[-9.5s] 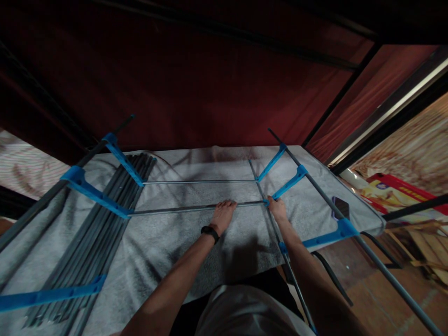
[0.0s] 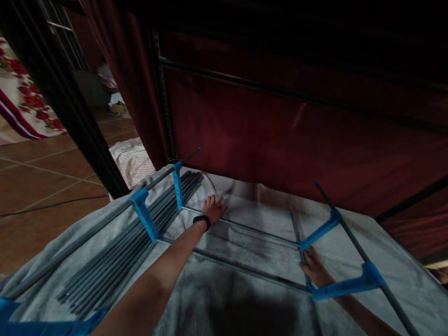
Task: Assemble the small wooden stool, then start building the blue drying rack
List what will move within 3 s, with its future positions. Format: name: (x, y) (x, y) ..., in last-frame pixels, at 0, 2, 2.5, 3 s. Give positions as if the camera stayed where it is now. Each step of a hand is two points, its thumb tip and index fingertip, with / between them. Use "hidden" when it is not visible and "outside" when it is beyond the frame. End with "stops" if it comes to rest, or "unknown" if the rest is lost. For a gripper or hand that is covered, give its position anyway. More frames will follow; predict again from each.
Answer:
gray metal rack frame with blue connectors: (234, 265) (234, 252) (237, 280) (239, 282)
left hand: (225, 208)/(222, 199) (211, 253)/(213, 248) (209, 280)/(213, 272) (228, 289)/(232, 278)

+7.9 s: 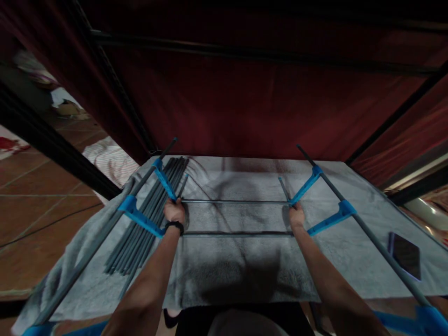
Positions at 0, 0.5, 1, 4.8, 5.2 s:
gray metal rack frame with blue connectors: (237, 233) (237, 238) (236, 238) (249, 250) (249, 250)
left hand: (177, 200)/(175, 202) (176, 227)/(172, 218) (154, 239)/(149, 234) unknown
right hand: (290, 208)/(289, 202) (291, 236)/(292, 226) unknown

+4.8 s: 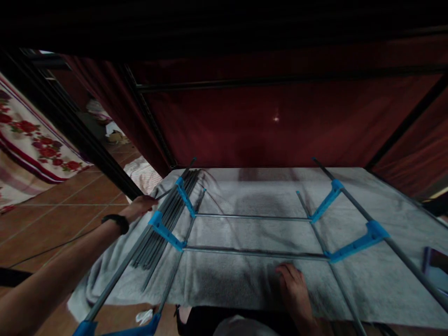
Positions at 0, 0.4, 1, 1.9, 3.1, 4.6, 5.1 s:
single gray metal rod: hidden (198, 126) (269, 187) (240, 219) (239, 210) (249, 187) (246, 185)
right hand: (284, 277)/(276, 273) (284, 276)/(275, 272) (285, 277)/(275, 272) (304, 221)/(302, 216) (310, 205)/(309, 199) unknown

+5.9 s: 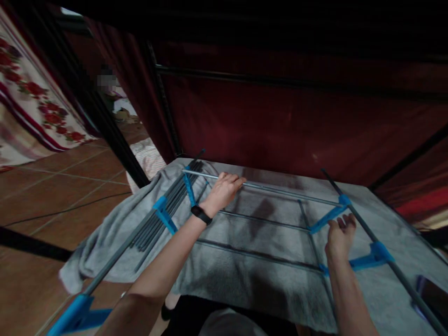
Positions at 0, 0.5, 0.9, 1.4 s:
left hand: (239, 187)/(247, 181) (228, 145)/(226, 132) unknown
right hand: (327, 220)/(344, 213) (275, 213)/(272, 196) (249, 196)/(242, 183) (251, 191)/(240, 182)

